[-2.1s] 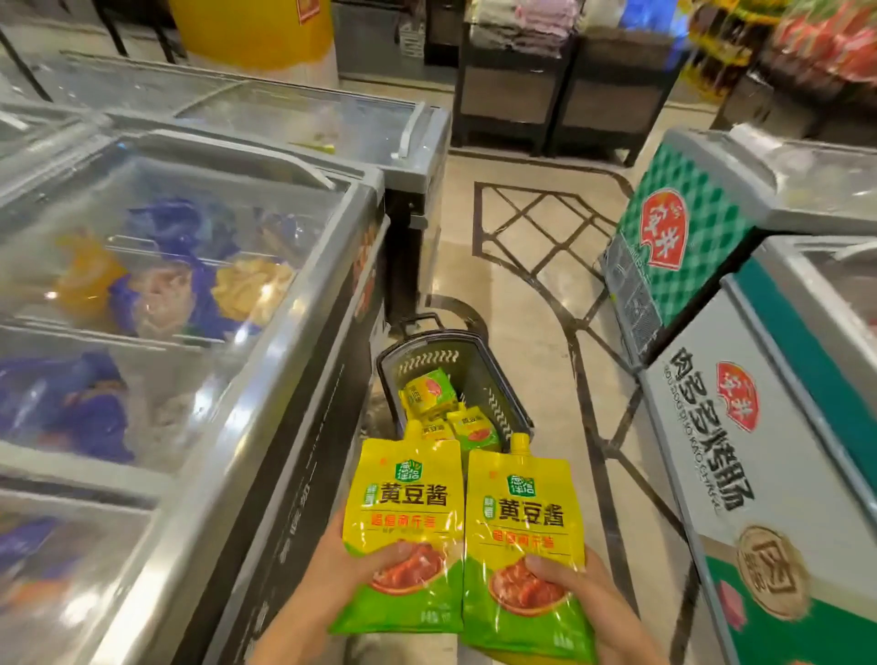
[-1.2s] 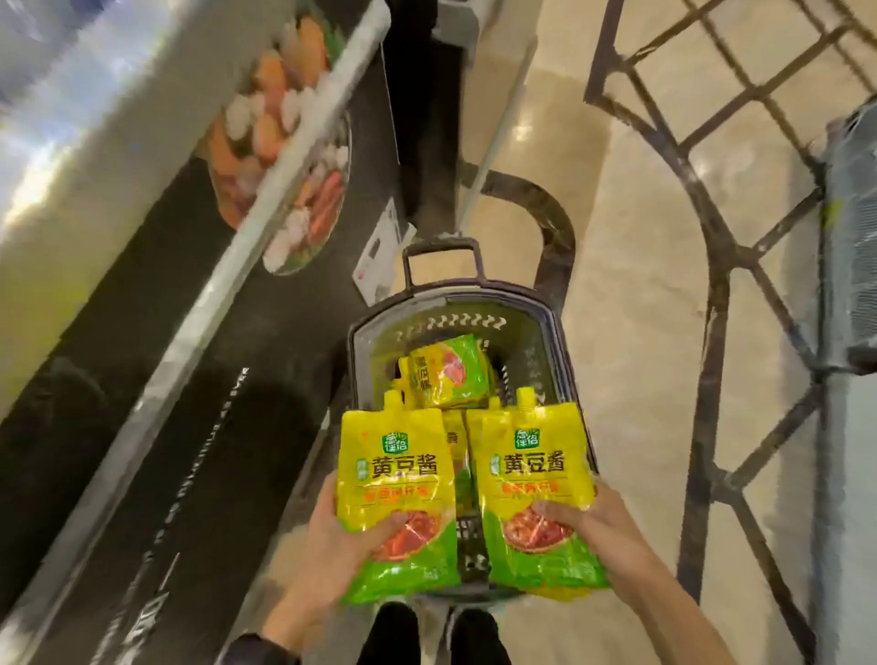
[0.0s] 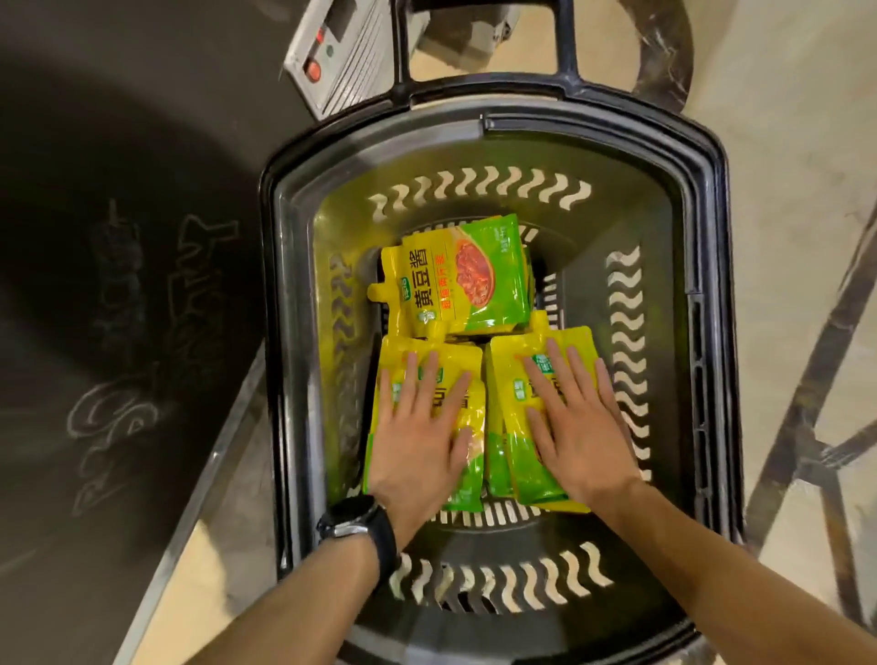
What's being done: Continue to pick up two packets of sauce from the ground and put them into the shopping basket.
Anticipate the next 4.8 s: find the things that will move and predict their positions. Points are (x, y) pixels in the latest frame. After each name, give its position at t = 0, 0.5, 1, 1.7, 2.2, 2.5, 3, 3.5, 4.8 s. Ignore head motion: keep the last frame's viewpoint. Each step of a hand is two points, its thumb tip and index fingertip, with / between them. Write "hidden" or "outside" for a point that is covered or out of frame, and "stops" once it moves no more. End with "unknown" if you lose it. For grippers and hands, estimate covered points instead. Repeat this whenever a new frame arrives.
yellow-green soybean sauce pouch: (428, 418) (423, 427) (426, 431) (430, 451) (430, 451) (430, 451) hidden hidden hidden
yellow-green soybean sauce pouch: (545, 414) (551, 428) (553, 436) (563, 470) (563, 470) (563, 470) hidden hidden hidden
left hand: (474, 424)/(472, 364) (466, 431)/(455, 380) (474, 454)/(473, 401) (416, 639)/(385, 463) unknown
right hand: (529, 401)/(528, 351) (535, 431)/(533, 379) (534, 449)/(536, 392) (655, 629)/(688, 393) unknown

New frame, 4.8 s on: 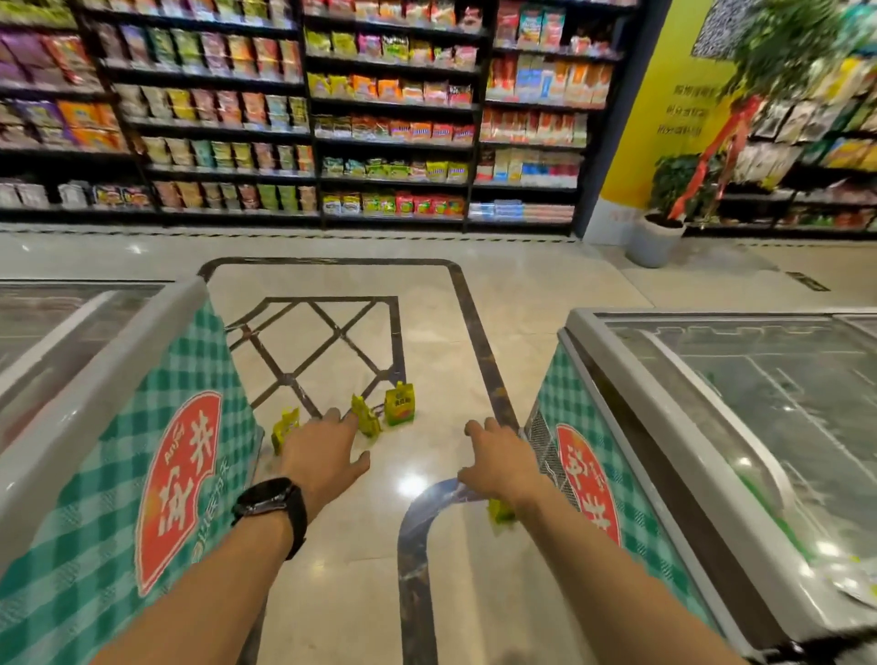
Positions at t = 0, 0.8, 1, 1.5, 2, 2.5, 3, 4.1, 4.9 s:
yellow-green soybean sauce pouch: (364, 417) (364, 417) (364, 417) (364, 417) (368, 414) (365, 420) (364, 421) (375, 432) (376, 432)
yellow-green soybean sauce pouch: (400, 403) (400, 403) (400, 403) (400, 403) (400, 401) (401, 402) (408, 412) (407, 423) (410, 419)
left hand: (372, 446)/(355, 422) (371, 325)/(357, 316) (368, 349)/(356, 345) (374, 406)/(359, 410) (365, 407)/(366, 413) (361, 406)/(362, 407) (366, 410)/(364, 409) (378, 428)/(375, 423) (380, 425)/(371, 423)
right hand: (461, 469)/(469, 429) (417, 334)/(423, 324) (416, 356)/(421, 351) (413, 413)/(418, 404) (406, 401)/(407, 388) (408, 396)/(412, 392) (409, 398)/(412, 396) (407, 422)/(405, 422) (408, 418)/(407, 418)

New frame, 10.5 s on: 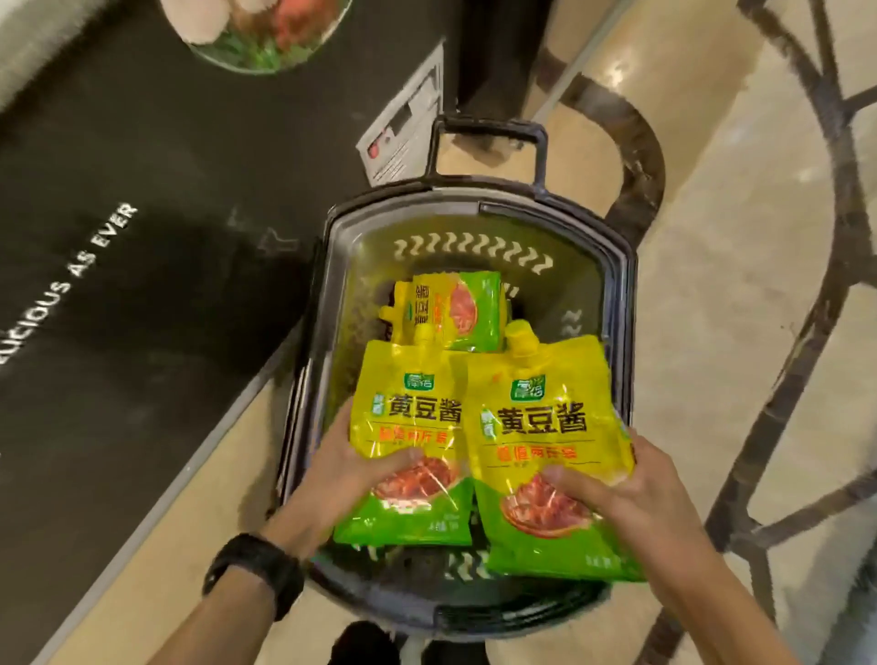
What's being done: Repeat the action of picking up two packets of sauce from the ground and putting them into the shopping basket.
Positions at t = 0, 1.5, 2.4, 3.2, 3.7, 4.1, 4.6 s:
yellow-green soybean sauce pouch: (410, 443) (401, 420) (401, 433) (397, 447) (397, 447) (397, 447) hidden
yellow-green soybean sauce pouch: (551, 459) (438, 303) (440, 305) (431, 328) (431, 328) hidden hidden
left hand: (423, 465)/(391, 403) (447, 418)/(447, 370) (437, 442)/(443, 400) outside/(132, 424) unknown
right hand: (534, 491)/(554, 433) (431, 317)/(416, 282) (428, 326)/(418, 286) unknown

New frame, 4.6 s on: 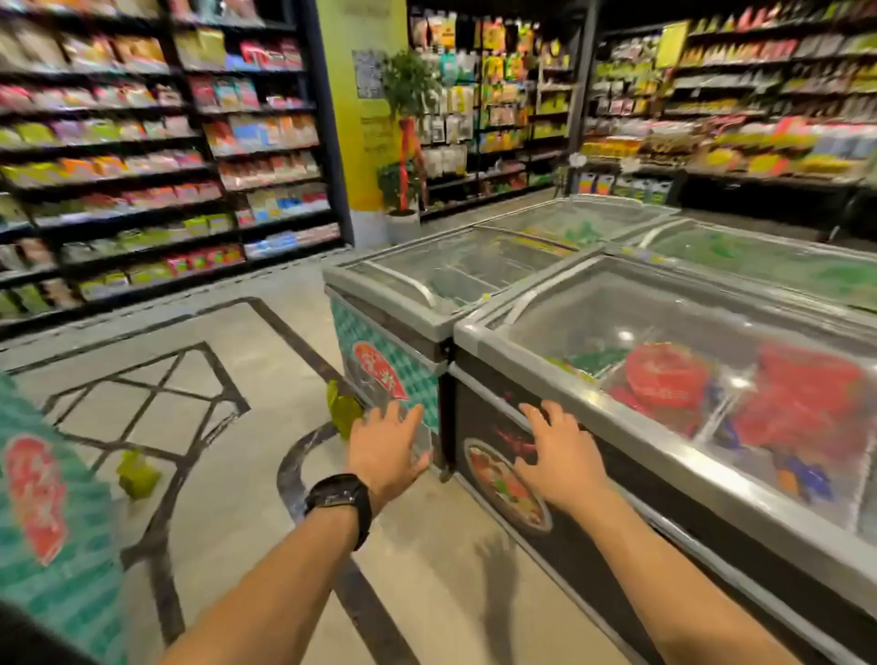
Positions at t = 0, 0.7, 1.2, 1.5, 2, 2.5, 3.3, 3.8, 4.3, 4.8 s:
yellow-green soybean sauce pouch: (336, 398) (336, 398) (336, 398) (336, 398) (336, 398) (336, 398) (302, 410) stops
yellow-green soybean sauce pouch: (347, 417) (347, 417) (347, 417) (347, 417) (347, 417) (347, 417) (347, 417) (341, 416) (335, 406) (331, 406)
left hand: (431, 448)/(418, 400) (314, 361)/(293, 339) (275, 334)/(261, 320) (265, 329)/(255, 320) (292, 349)/(285, 348) (334, 387)/(322, 385) (293, 396)/(298, 396) (289, 401)/(288, 403) (291, 410)/(291, 405) (293, 410)/(293, 408)
right hand: (511, 455)/(524, 400) (387, 370)/(389, 341) (335, 343)/(340, 326) (321, 334)/(330, 320) (328, 362)/(342, 356) (343, 408)/(342, 398) (353, 392)/(353, 397) (335, 406)/(337, 406) (329, 398)/(329, 391) (325, 399)/(324, 398)

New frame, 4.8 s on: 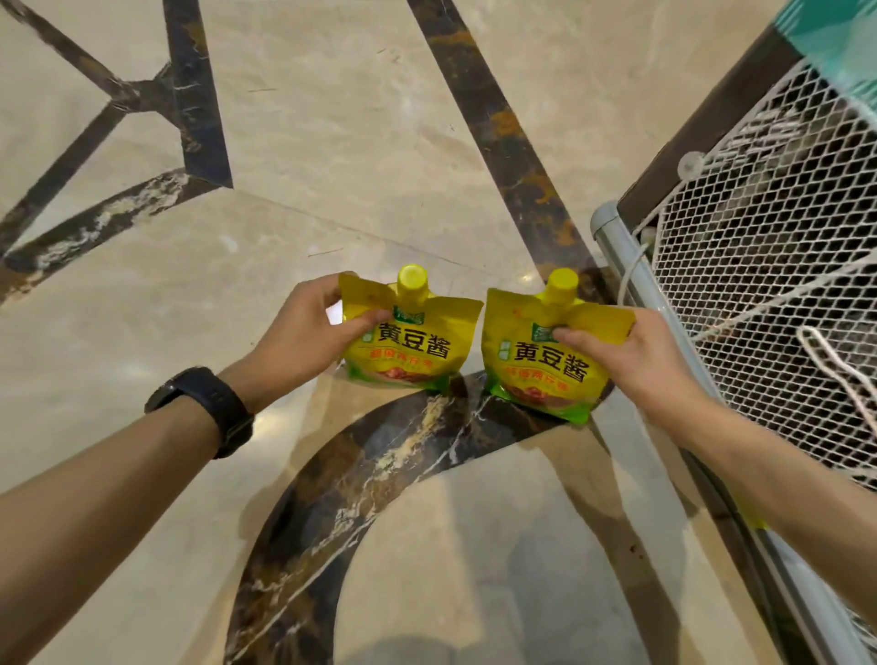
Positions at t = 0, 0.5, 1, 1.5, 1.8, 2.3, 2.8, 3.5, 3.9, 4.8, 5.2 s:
yellow-green soybean sauce pouch: (408, 337) (412, 342) (421, 348) (421, 322) (419, 319) (407, 357) (397, 386) (349, 417) hidden hidden hidden
yellow-green soybean sauce pouch: (551, 355) (575, 383) (549, 354) (538, 343) (529, 356) (515, 385) (506, 416) (536, 450) hidden hidden hidden
left hand: (388, 311)/(392, 304) (389, 376)/(391, 312) (400, 368)/(391, 304) (423, 351)/(388, 280) (417, 349)/(390, 283) (411, 368)/(377, 322) (400, 377)/(369, 349) (337, 380)/(299, 355) unknown
right hand: (555, 333)/(558, 330) (571, 426)/(573, 380) (547, 378)/(562, 344) (537, 375)/(549, 336) (529, 370)/(530, 344) (517, 394)/(516, 370) (501, 430)/(506, 398) (553, 482)/(538, 424) unknown

